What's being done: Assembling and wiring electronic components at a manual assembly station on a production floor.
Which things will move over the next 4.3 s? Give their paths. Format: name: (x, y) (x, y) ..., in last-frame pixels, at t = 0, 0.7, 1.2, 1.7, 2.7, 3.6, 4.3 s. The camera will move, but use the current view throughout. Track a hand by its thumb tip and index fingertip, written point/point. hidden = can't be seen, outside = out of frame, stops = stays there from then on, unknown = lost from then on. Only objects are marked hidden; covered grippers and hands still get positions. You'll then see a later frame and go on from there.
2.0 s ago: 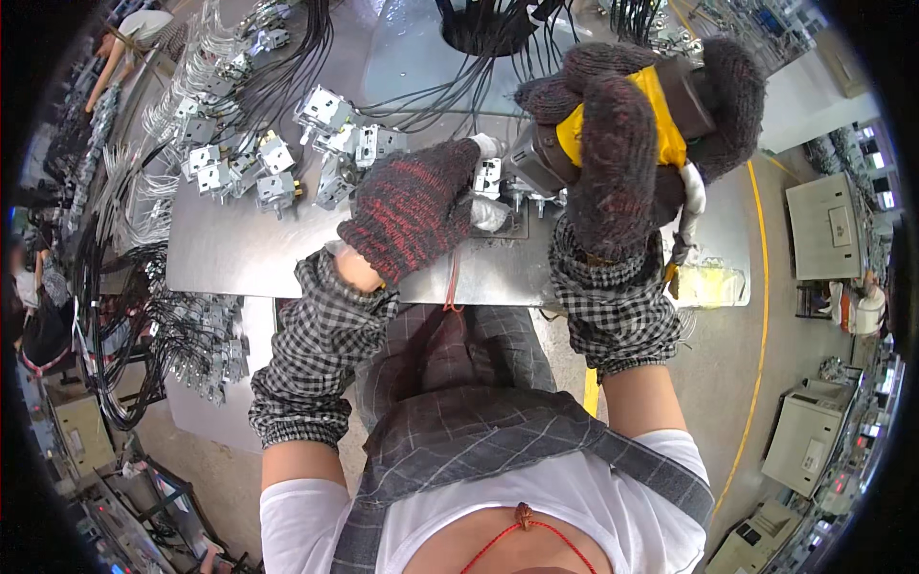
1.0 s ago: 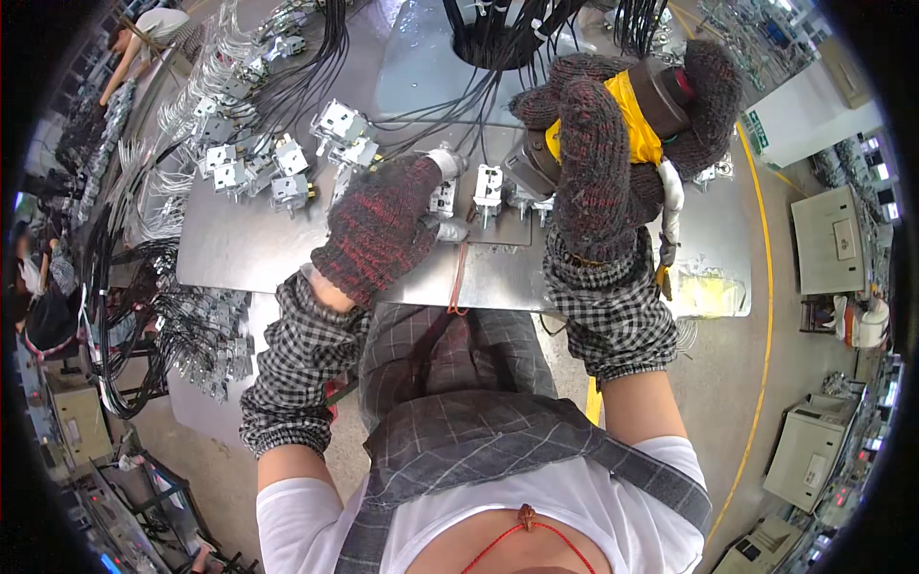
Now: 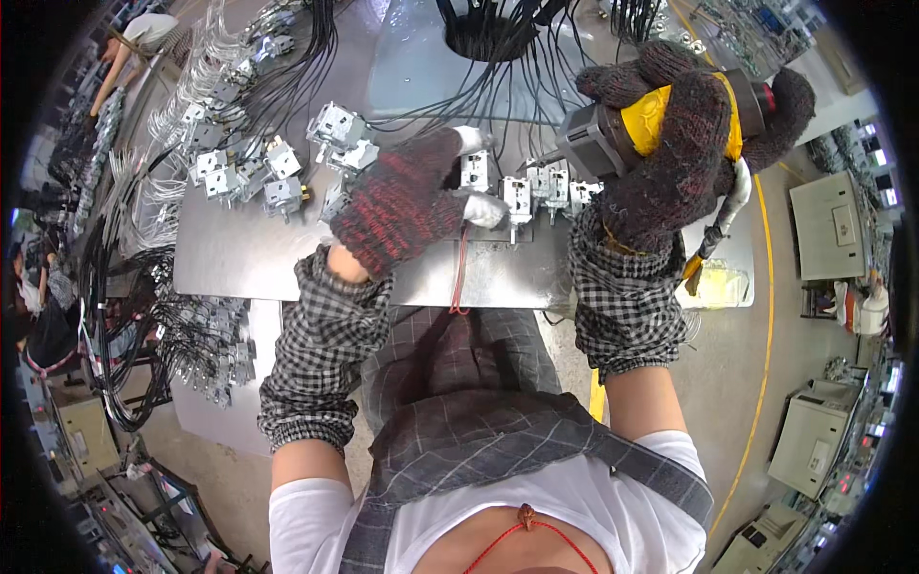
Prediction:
electric screwdriver with yellow tape: (653, 123) (620, 121) (598, 115) (608, 113) (607, 127) (611, 119) (625, 124)
small metal thermostat: hidden hidden (411, 214) (451, 198) (491, 180) stops
left hand: (487, 211)/(483, 137) (493, 215)/(492, 149) (427, 252)/(400, 188) (481, 231)/(448, 165) (503, 221)/(484, 153) (414, 241)/(428, 164) (435, 256)/(457, 181)
right hand: (710, 93)/(780, 88) (606, 86)/(708, 43) (636, 94)/(683, 33) (586, 79)/(623, 36) (625, 87)/(714, 45) (589, 87)/(651, 34) (649, 90)/(706, 63)

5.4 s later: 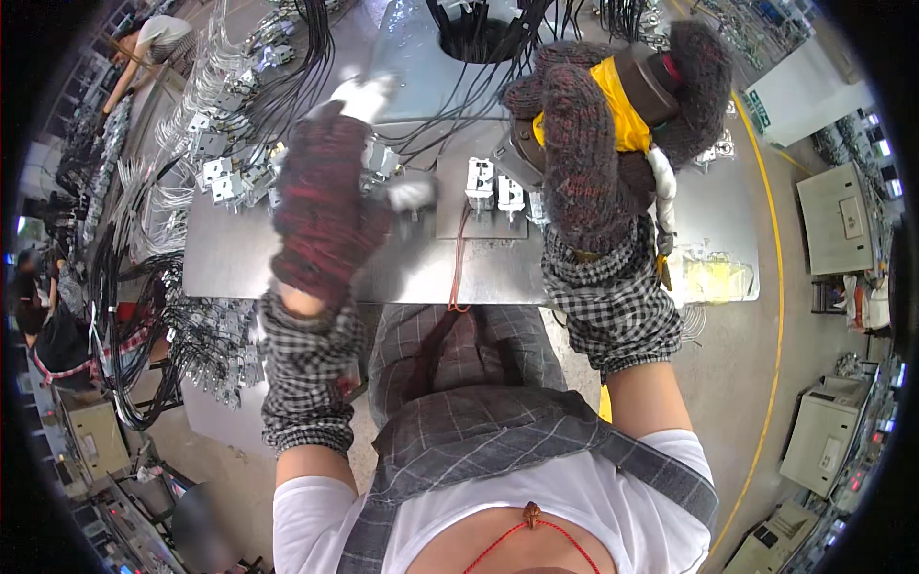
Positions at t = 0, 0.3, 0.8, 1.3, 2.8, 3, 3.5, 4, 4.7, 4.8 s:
electric screwdriver with yellow tape: (592, 115) (594, 112) (662, 122) (595, 108) (605, 123) (599, 125) (510, 101) (534, 94) (620, 102) (545, 104)
small metal thermostat: hidden (395, 175) (475, 164) (485, 179) (490, 197) stops
left hand: (418, 167)/(383, 88) (417, 202)/(409, 128) (494, 209)/(485, 137) (481, 203)/(484, 152) (443, 225)/(458, 199) (449, 225)/(433, 165) (436, 257)/(426, 173) (437, 241)/(417, 170) (463, 220)/(453, 146) (456, 215)/(443, 142)
right hand: (529, 83)/(587, 17) (540, 76)/(572, 17) (728, 88)/(782, 70) (563, 60)/(658, 4) (593, 110)/(611, 68) (625, 109)/(610, 71) (494, 97)/(521, 27) (520, 102)/(539, 23) (649, 59)/(684, 16) (571, 52)/outside

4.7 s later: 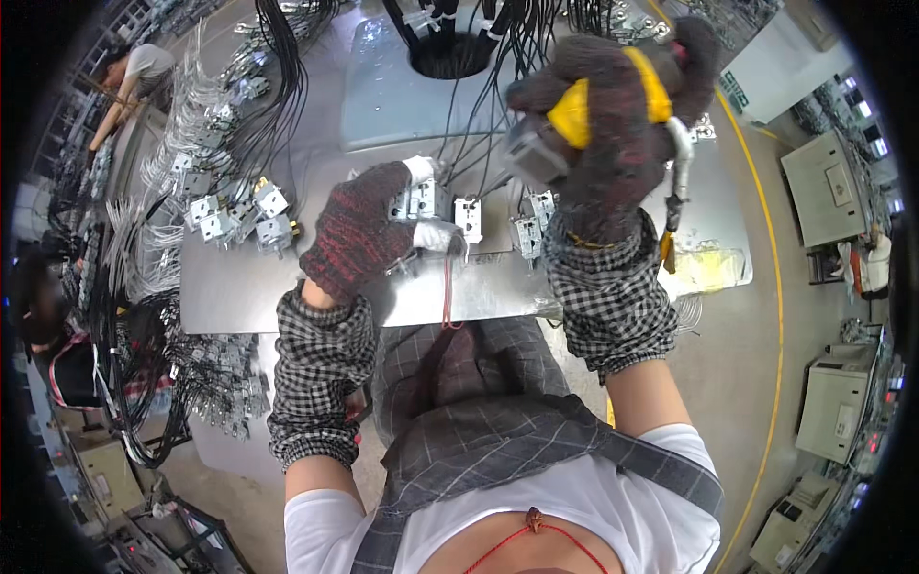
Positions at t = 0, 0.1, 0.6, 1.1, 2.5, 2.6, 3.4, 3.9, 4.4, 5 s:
electric screwdriver with yellow tape: (592, 109) (517, 119) (586, 116) (575, 130) (622, 109) (614, 108) (573, 125) (633, 107) (586, 122) (577, 138)
small metal thermostat: (425, 198) (418, 197) (460, 197) (459, 197) (463, 199) (463, 199) (463, 199) hidden hidden hidden
small metal thermostat: hidden hidden hidden hidden (440, 213) (446, 213) (434, 212) (472, 186) (466, 197) (463, 202)
left hand: (450, 239)/(433, 166) (442, 235)/(423, 164) (479, 233)/(457, 164) (472, 228)/(456, 167) (474, 240)/(455, 160) (493, 239)/(470, 163) (469, 253)/(446, 156) (490, 229)/(478, 153) (474, 226)/(460, 167) (430, 233)/(403, 148)
right hand: (616, 63)/(650, 12) (537, 65)/(568, 4) (609, 86)/(674, 21) (580, 101)/(592, 42) (664, 81)/(741, 58) (649, 78)/(732, 48) (531, 115)/(568, 47) (652, 78)/(685, 36) (619, 80)/(711, 37) (675, 123)/(676, 30)

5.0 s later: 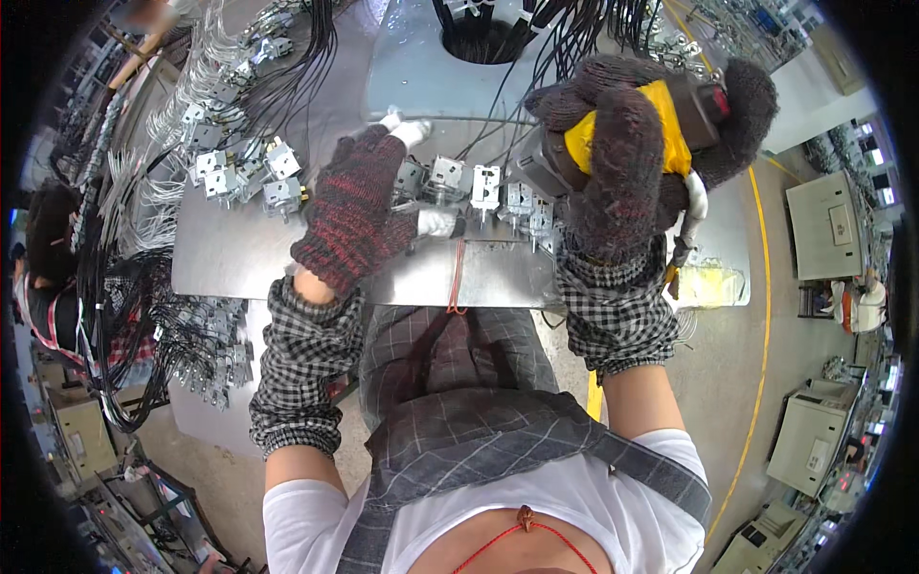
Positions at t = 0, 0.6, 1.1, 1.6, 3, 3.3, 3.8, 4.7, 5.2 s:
electric screwdriver with yellow tape: (620, 138) (604, 139) (597, 132) (705, 138) (601, 120) (603, 117) (605, 124) (628, 125) (611, 123)
small metal thermostat: hidden (365, 134) (414, 184) (526, 169) (482, 180) (512, 213) stops
small metal thermostat: hidden hidden hidden hidden hidden (462, 156) (447, 163) (477, 177) (486, 177)
small metal thermostat: (408, 179) (409, 228) stops
left hand: (445, 213)/(430, 124) (381, 145)/(386, 81) (430, 217)/(427, 146) (536, 219)/(530, 140) (492, 209)/(489, 139) (490, 189)/(461, 123) (461, 191)/(462, 131) (492, 225)/(480, 151) (486, 209)/(481, 150)
right hand: (716, 140)/(726, 56) (717, 148)/(689, 60) (668, 144)/(669, 59) (732, 122)/(750, 90) (638, 112)/(674, 49) (632, 111)/(594, 49) (732, 112)/(616, 39) (632, 84)/(745, 72) (664, 107)/(694, 71)

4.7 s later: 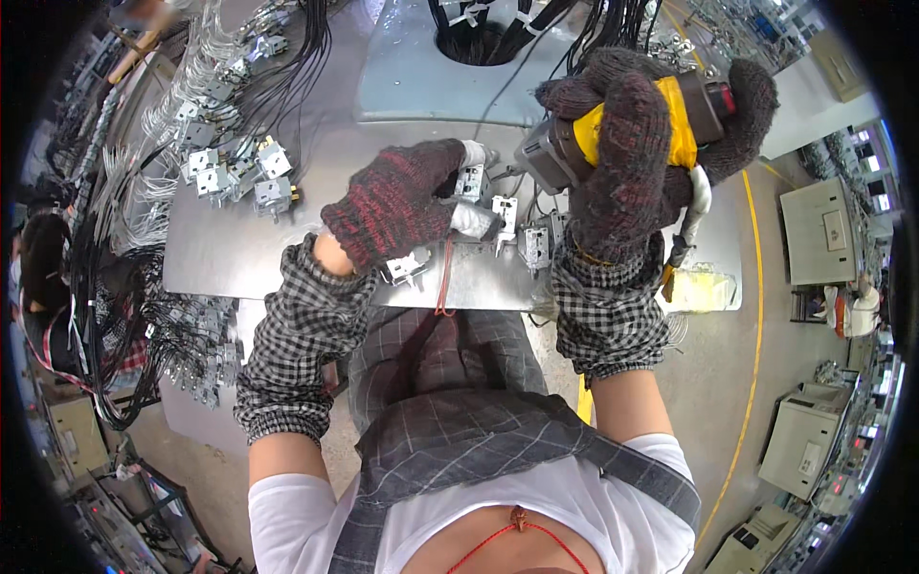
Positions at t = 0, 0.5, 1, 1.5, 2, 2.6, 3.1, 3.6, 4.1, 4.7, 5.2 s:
electric screwdriver with yellow tape: (623, 129) (606, 127) (593, 123) (677, 150) (627, 135) (617, 134) (592, 124) (726, 176) (803, 289) (813, 96) outside
bundle of black-wired metal thermostats: (603, 36) (603, 36) (603, 36) (603, 36) (603, 36) (603, 36) (603, 36) (603, 36) (626, 94) (637, 129) (655, 383)
small metal thermostat: (468, 179) (477, 179) (521, 193) (521, 193) (521, 193) (521, 193) hidden hidden hidden hidden hidden
small metal thermostat: (406, 264) (406, 264) (396, 249) (504, 172) (462, 173) (477, 183) (473, 179) (533, 197) (533, 197) hidden hidden
left hand: (483, 227)/(473, 153) (477, 212)/(474, 151) (408, 285)/(398, 230) (526, 207)/(513, 132) (474, 208)/(471, 142) (486, 213)/(481, 151) (482, 215)/(476, 125) (484, 309)/(487, 216) outside unknown
right hand: (628, 87)/(744, 78) (660, 111)/(692, 76) (627, 119)/(664, 40) (710, 152)/(712, 90) (651, 120)/(709, 78) (613, 96)/(709, 55) (618, 98)/(621, 52) (775, 168)/(790, 123) (844, 324)/(871, 247) unknown

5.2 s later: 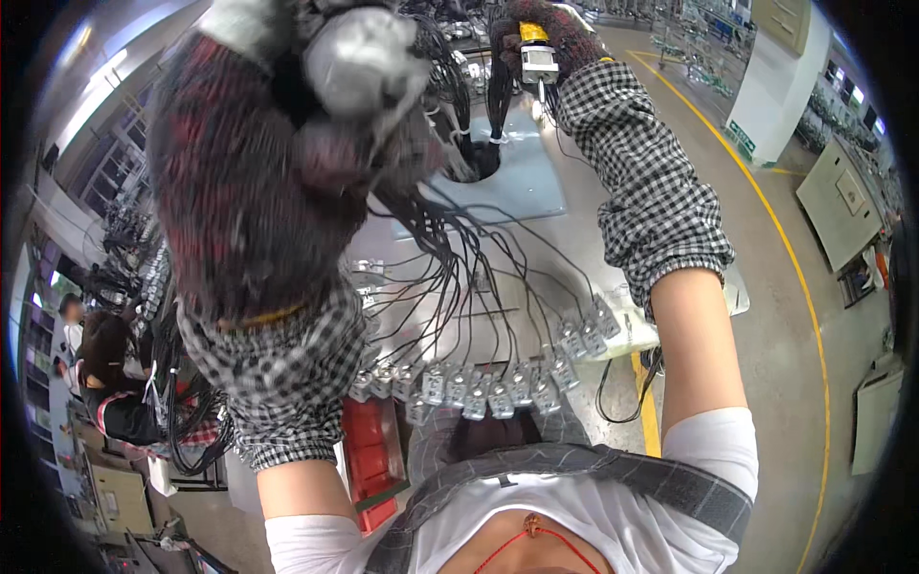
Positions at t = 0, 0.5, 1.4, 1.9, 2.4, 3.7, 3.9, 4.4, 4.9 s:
electric screwdriver with yellow tape: (534, 43) (540, 52) (326, 120) (558, 120) (728, 169) (598, 201) (597, 201) (592, 204) (583, 163)
bundle of black-wired metal thermostats: (438, 237) outside outside (207, 507) (201, 397) stops
bundle of black-wired metal thermostats: (345, 212) (345, 212) (345, 212) (345, 212) (345, 212) (430, 189) (423, 192) (400, 201) (400, 201)
small metal thermostat: hidden hidden hidden hidden (431, 272) (431, 272) (431, 272) (411, 290) (464, 266)
right hand: (524, 11)/outside (465, 12)/outside (276, 53)/(267, 50) unknown

